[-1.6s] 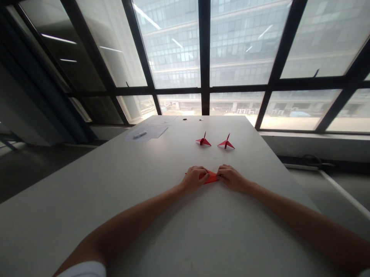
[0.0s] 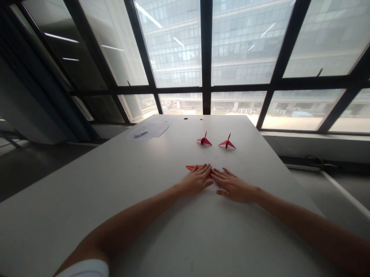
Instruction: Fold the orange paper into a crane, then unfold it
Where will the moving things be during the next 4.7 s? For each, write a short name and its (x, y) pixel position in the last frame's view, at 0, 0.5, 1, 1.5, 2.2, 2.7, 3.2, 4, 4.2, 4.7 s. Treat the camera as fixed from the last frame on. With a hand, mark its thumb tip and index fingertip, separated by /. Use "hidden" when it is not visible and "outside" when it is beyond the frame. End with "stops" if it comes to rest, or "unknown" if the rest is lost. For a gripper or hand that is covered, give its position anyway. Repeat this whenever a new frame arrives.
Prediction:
orange origami paper: (205, 171) (207, 172) (208, 172) (207, 168) (213, 171) (207, 175) (206, 176) (204, 181) stops
left hand: (212, 181)/(213, 167) (210, 179)/(211, 167) (208, 175)/(211, 167) (208, 174)/(204, 174) (208, 167)/(205, 170) (204, 164)/(206, 163) (210, 172)/(210, 164) (208, 169)/(208, 170) (208, 169)/(206, 167) (212, 172)/(210, 166)
right hand: (217, 193)/(208, 174) (221, 179)/(214, 180) (220, 175)/(213, 170) (220, 174)/(213, 169) (222, 166)/(219, 162) (219, 174)/(216, 176) (214, 180)/(213, 179) (212, 184)/(213, 181) stops

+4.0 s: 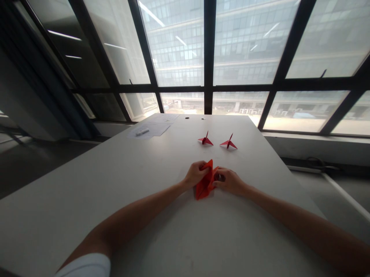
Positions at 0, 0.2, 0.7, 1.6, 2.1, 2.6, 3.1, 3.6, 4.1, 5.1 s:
orange origami paper: (205, 180) (207, 181) (207, 181) (206, 181) (207, 182) (208, 181) (208, 181) (212, 169) (209, 175) (212, 179)
left hand: (209, 168)/(209, 170) (209, 168)/(208, 166) (213, 171)/(211, 166) (214, 169)/(212, 169) (211, 166)/(209, 169) (210, 164)/(208, 168) (211, 165)/(210, 167) (204, 159)/(209, 161) (207, 167)/(205, 167) (210, 172)/(212, 173)
right hand: (213, 184)/(214, 180) (213, 184)/(215, 182) (213, 185)/(215, 181) (212, 183)/(215, 180) (213, 181)/(214, 181) (216, 176)/(219, 180) (217, 176)/(219, 180) (221, 168)/(221, 174) (217, 174)/(219, 180) (218, 174)/(218, 173)

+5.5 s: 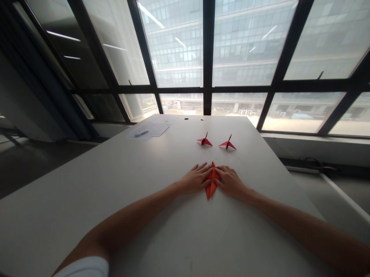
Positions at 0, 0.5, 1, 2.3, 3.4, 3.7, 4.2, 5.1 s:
left hand: (212, 181)/(216, 169) (204, 167)/(206, 163) (202, 170)/(202, 170) (211, 181)/(215, 172) (203, 171)/(206, 162) (206, 177)/(214, 171) (208, 176)/(210, 162) (208, 174)/(207, 165)
right hand: (215, 179)/(212, 170) (214, 182)/(208, 179) (215, 183)/(209, 185) (216, 181)/(210, 181) (216, 194)/(205, 183) (218, 196)/(205, 186) (217, 186)/(209, 175) (218, 177)/(213, 175)

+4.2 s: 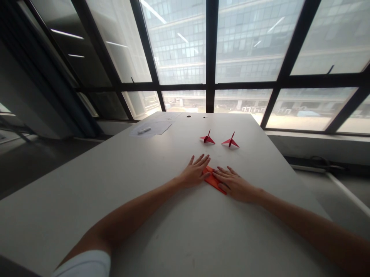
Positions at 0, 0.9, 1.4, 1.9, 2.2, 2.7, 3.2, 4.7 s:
left hand: (210, 173)/(213, 160) (210, 172)/(209, 163) (208, 172)/(211, 168) (212, 172)/(216, 172) (215, 180)/(219, 175) (218, 190)/(211, 172) (217, 182)/(215, 169) (216, 182)/(216, 169)
right hand: (219, 184)/(211, 173) (220, 175)/(216, 173) (217, 182)/(211, 181) (220, 174)/(214, 172) (220, 175)/(214, 174) (221, 175)/(217, 174) (221, 175)/(216, 174) (224, 168)/(220, 166)

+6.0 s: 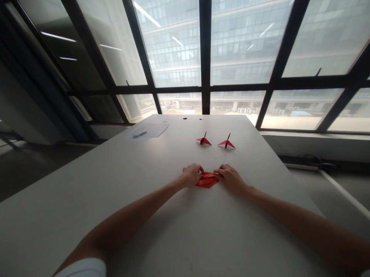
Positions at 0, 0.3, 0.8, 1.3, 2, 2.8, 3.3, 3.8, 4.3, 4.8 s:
orange origami paper: (208, 180) (206, 180) (208, 174) (213, 173) (212, 180) (211, 175) (213, 175) (210, 176) (212, 178) (216, 178)
left hand: (203, 176)/(203, 173) (204, 173)/(204, 169) (209, 174)/(206, 177) (209, 175)/(213, 174) (212, 189)/(218, 178) (209, 180)/(216, 178) (212, 179)/(212, 182) (208, 175)/(209, 165) (209, 175)/(213, 176) (213, 181)/(220, 176)
right hand: (217, 175)/(213, 174) (219, 176)/(216, 176) (216, 172)/(215, 173) (218, 173)/(217, 175) (220, 180)/(217, 181) (219, 172)/(218, 173) (221, 170)/(219, 171) (219, 172)/(217, 174) (222, 177)/(218, 179) (222, 174)/(220, 177)

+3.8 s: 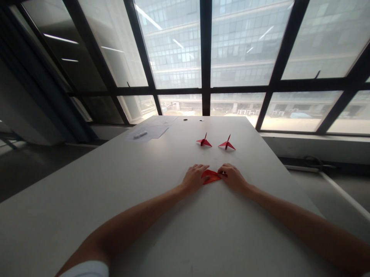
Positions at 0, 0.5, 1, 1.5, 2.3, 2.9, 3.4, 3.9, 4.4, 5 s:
orange origami paper: (210, 177) (213, 180) (216, 179) (215, 177) (214, 177) (213, 178) (212, 173) (204, 163) (207, 169) (208, 170)
left hand: (209, 176)/(210, 166) (209, 176)/(213, 177) (213, 182)/(221, 177) (210, 182)/(218, 176) (213, 195)/(216, 175) (214, 197)/(215, 176) (208, 176)/(209, 167) (203, 160)/(205, 160) (207, 164)/(210, 166) (207, 166)/(206, 163)
right hand: (220, 174)/(218, 175) (222, 178)/(218, 180) (222, 175)/(220, 178) (226, 186)/(220, 176) (221, 194)/(215, 176) (221, 193)/(215, 176) (218, 177)/(213, 166) (208, 164)/(207, 163) (209, 164)/(210, 167) (209, 164)/(209, 165)

